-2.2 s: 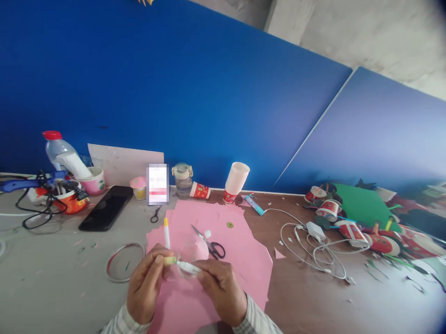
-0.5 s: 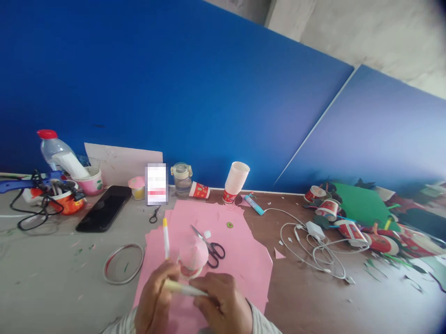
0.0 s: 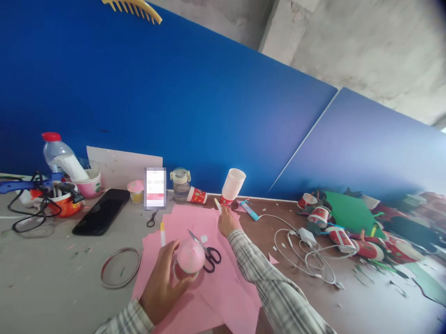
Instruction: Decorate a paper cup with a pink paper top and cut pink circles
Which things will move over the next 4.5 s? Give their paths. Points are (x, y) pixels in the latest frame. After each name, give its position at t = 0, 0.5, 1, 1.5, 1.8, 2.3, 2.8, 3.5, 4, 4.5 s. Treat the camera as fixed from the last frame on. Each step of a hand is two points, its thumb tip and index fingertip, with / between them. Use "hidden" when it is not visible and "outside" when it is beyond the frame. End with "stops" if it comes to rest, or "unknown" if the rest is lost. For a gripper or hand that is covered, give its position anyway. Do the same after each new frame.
paper cup with pink top: (190, 259) (191, 258) (189, 259) (189, 261) (190, 261) (191, 261) (193, 266) stops
small white marker cap: (204, 238) (204, 238) (204, 238) (211, 207) (206, 207) stops
left hand: (192, 276)/(179, 241) (196, 273)/(186, 241) (197, 270)/(190, 248) (197, 275)/(192, 252) unknown
right hand: (221, 218)/(220, 204) (217, 244)/(213, 242) (209, 239)/(201, 233) (212, 206)/(211, 206) (207, 204)/(207, 202) (221, 221)/(218, 220) (208, 260)/(206, 256) (212, 256)/(210, 252) (214, 219)/(215, 216) (173, 238)/(157, 243)

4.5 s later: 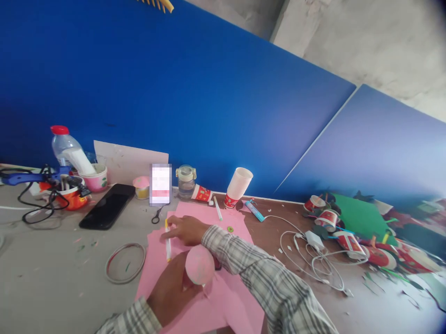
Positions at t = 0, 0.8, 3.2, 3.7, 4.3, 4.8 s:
white marker with yellow end: (168, 239) (231, 210) (235, 261) (252, 265) (237, 285) (233, 282)
left hand: (201, 286)/(199, 257) (194, 287)/(186, 240) (203, 273)/(200, 249) (202, 280)/(199, 252) (201, 276)/(204, 255) (201, 278)/(203, 254)
right hand: (178, 235)/(162, 239) (232, 209)/(228, 211) (224, 255)/(225, 239) (245, 261)/(235, 245) (226, 280)/(221, 280) (222, 275)/(219, 276)

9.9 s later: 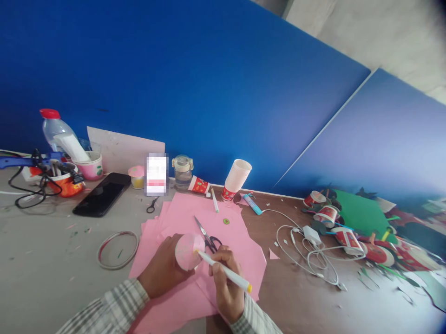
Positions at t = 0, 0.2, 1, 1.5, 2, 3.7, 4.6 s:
left hand: (193, 266)/(195, 245) (194, 266)/(196, 245) (194, 267)/(196, 245) (193, 265)/(195, 244) (193, 267)/(196, 245) (195, 266)/(196, 244) (193, 267)/(194, 236)

